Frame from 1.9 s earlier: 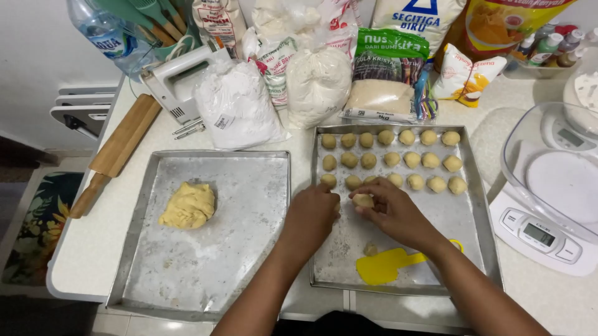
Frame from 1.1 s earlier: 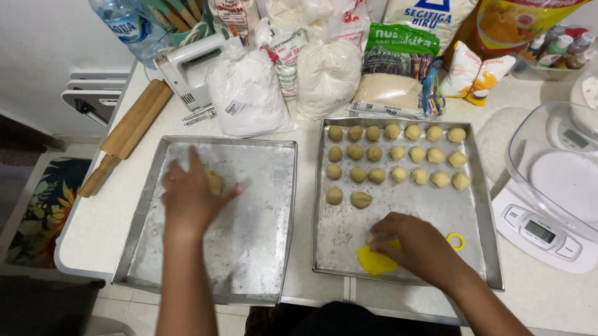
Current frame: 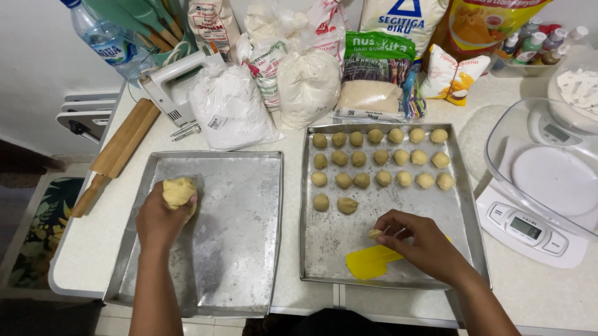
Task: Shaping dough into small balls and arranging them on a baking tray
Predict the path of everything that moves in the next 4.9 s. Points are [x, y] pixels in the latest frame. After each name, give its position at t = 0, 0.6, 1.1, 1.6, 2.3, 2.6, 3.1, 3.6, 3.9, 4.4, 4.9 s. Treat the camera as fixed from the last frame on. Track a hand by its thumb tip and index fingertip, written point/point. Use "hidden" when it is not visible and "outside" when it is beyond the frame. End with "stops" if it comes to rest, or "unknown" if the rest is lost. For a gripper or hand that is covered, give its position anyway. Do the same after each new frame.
large lump of dough: [179, 196] [288, 218] [342, 244] [359, 234] [375, 279] [365, 227] [200, 190] [183, 227] [203, 209] [199, 212] [201, 215]
square metal baking tray: [203, 231] [203, 231] [203, 231] [203, 231] [203, 231] [203, 231] [203, 231] [203, 231] [203, 231] [190, 224] [190, 224]
tiny dough scrap: [375, 233] [309, 222] hidden hidden hidden hidden hidden hidden hidden hidden hidden
left hand: [196, 198]/[180, 190] [292, 214]/[305, 197] [352, 282]/[376, 239] [381, 258]/[370, 224] [392, 306]/[414, 286] [372, 249]/[365, 232] [220, 216]/[193, 206] [197, 249]/[175, 220] [227, 201]/[198, 202] [207, 208]/[196, 200] [193, 197]/[187, 206]
right hand: [378, 238]/[377, 236] [314, 226]/[312, 219] [353, 270]/[327, 178] [348, 197]/[357, 219] [387, 198]/[391, 239] [390, 167]/[378, 205] [354, 213]/[346, 196] [346, 214]/[341, 199] stops

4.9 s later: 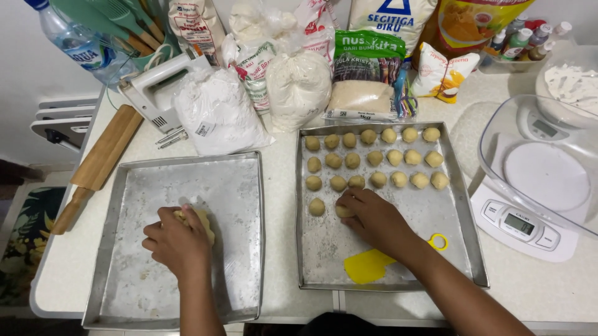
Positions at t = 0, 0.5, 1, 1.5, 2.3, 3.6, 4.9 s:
small dough ball: [343, 210] [358, 194] [349, 180] [345, 185] stops
left hand: [184, 208]/[177, 218] [286, 201]/[296, 183] [345, 177]/[340, 171] [340, 182]/[334, 183] [350, 187]/[342, 180] [347, 190]/[337, 192] [354, 194]/[342, 174]
right hand: [345, 221]/[339, 206] [350, 194]/[343, 188] [343, 188]/[340, 164] [349, 180]/[346, 173] [341, 194]/[339, 176] [346, 193]/[344, 173] [343, 193]/[339, 183]

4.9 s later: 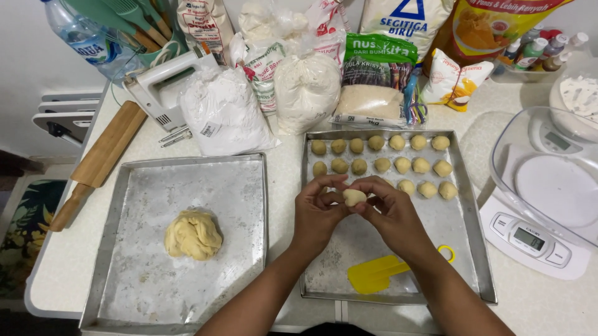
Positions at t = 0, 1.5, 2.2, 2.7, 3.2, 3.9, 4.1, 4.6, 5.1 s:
large lump of dough: [193, 234] [193, 234] [193, 234] [193, 234] [193, 234] [193, 234] [183, 246] hidden hidden
square metal baking tray: [184, 239] [184, 239] [184, 239] [184, 239] [184, 239] [187, 242] [173, 250] hidden hidden
metal baking tray of dough balls: [392, 214] [392, 214] [392, 214] [392, 214] [392, 214] [390, 215] [389, 217] [354, 244] [286, 281]
small dough ball: [353, 197] [354, 195] [358, 203] [356, 210] [170, 256] stops
left hand: [360, 203]/[349, 182] [344, 193]/[347, 187] [353, 204]/[351, 198] [315, 221]/[319, 209] [135, 238]/[119, 224] [91, 277]/[90, 288] [76, 293]/[83, 298] unknown
right hand: [350, 201]/[345, 191] [358, 198]/[357, 184] [352, 215]/[354, 190] [351, 220]/[352, 201] [374, 226]/[366, 202] [477, 243]/[481, 253] [479, 244]/[476, 255] [448, 262]/[442, 253] [332, 272]/[333, 270]

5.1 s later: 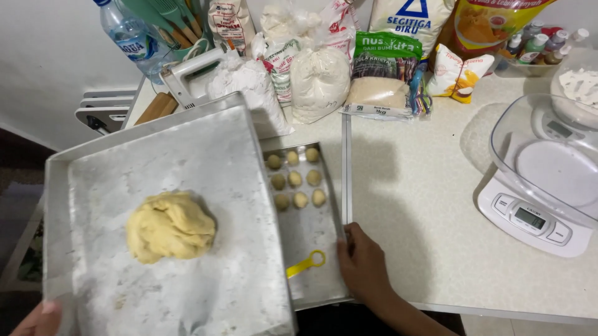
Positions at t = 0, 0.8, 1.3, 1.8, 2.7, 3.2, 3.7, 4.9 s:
large lump of dough: hidden [331, 193] [393, 191] [393, 192] [395, 188] [395, 188] [401, 189] [374, 178]
square metal baking tray: hidden [325, 203] [385, 200] stops
metal baking tray of dough balls: [297, 229] [220, 208] stops
yellow plastic spatula: [299, 268] [299, 268] [299, 268] [299, 268] [228, 259] [397, 204] [440, 180] [442, 155]
right hand: [339, 241]/[340, 240] [445, 207]/[425, 212] [469, 218]/[463, 222] [468, 216]/[468, 220] [482, 210]/[480, 205] [409, 210]/[384, 212] [444, 204]/[449, 178] [409, 155]/[378, 175]

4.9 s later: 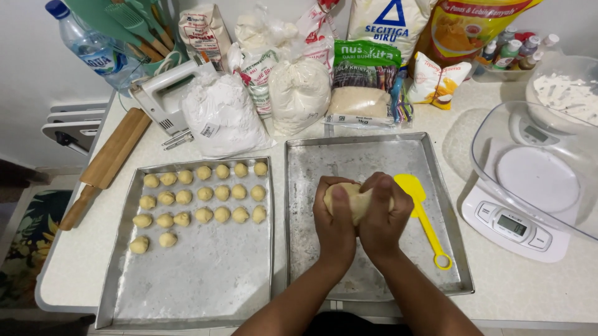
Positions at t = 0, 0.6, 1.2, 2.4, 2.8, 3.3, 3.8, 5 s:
large lump of dough: [357, 201] [348, 202] [358, 226] [369, 205] [336, 198] [329, 197] [326, 211] [319, 211]
yellow plastic spatula: [420, 210] [420, 210] [420, 210] [420, 210] [412, 199] [409, 195] [398, 187] [344, 165]
left hand: [346, 185]/[352, 185] [318, 179]/[330, 193] [355, 238]/[373, 184] [364, 237]/[353, 216] [343, 226]/[316, 192] [352, 209]/[346, 173] [354, 212]/[359, 192] [357, 210]/[353, 201]
right hand: [391, 178]/[361, 196] [335, 225]/[370, 177] [372, 216]/[357, 205] [375, 169]/[378, 176] [404, 206]/[412, 191] [405, 207]/[419, 176] [402, 198]/[404, 171] [364, 195]/[357, 191]

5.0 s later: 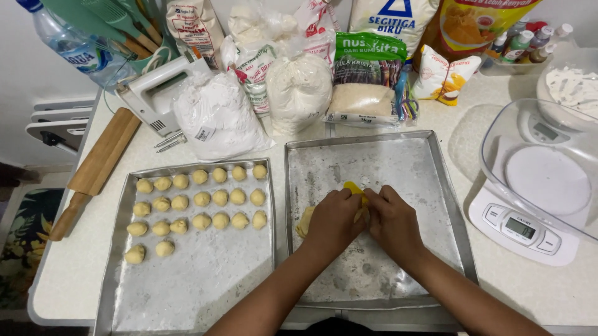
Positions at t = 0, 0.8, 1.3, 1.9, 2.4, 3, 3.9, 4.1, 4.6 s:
large lump of dough: [322, 218] [321, 221] [323, 217] [330, 217] [342, 226] [341, 219] [342, 218] [341, 214] [339, 210]
yellow plastic spatula: [359, 196] [373, 215] [377, 217] [378, 231] [429, 236] [420, 211] [420, 211] [423, 216] [413, 208]
small wedge of dough: hidden hidden hidden hidden [364, 214] [373, 201] [587, 191] stops
left hand: [362, 217]/[358, 208] [358, 213]/[352, 208] [361, 216]/[351, 212] [363, 225]/[354, 218] [353, 235]/[351, 222] [349, 227]/[344, 216] [348, 224]/[350, 212] [347, 222]/[349, 209] [344, 217]/[348, 203]
right hand: [370, 203]/[363, 198] [374, 211]/[365, 202] [371, 206]/[363, 200] [363, 201]/[356, 192] [399, 186]/[404, 161] [386, 197]/[375, 192] [426, 227]/[424, 227] [427, 233]/[424, 227] [422, 238]/[420, 232]

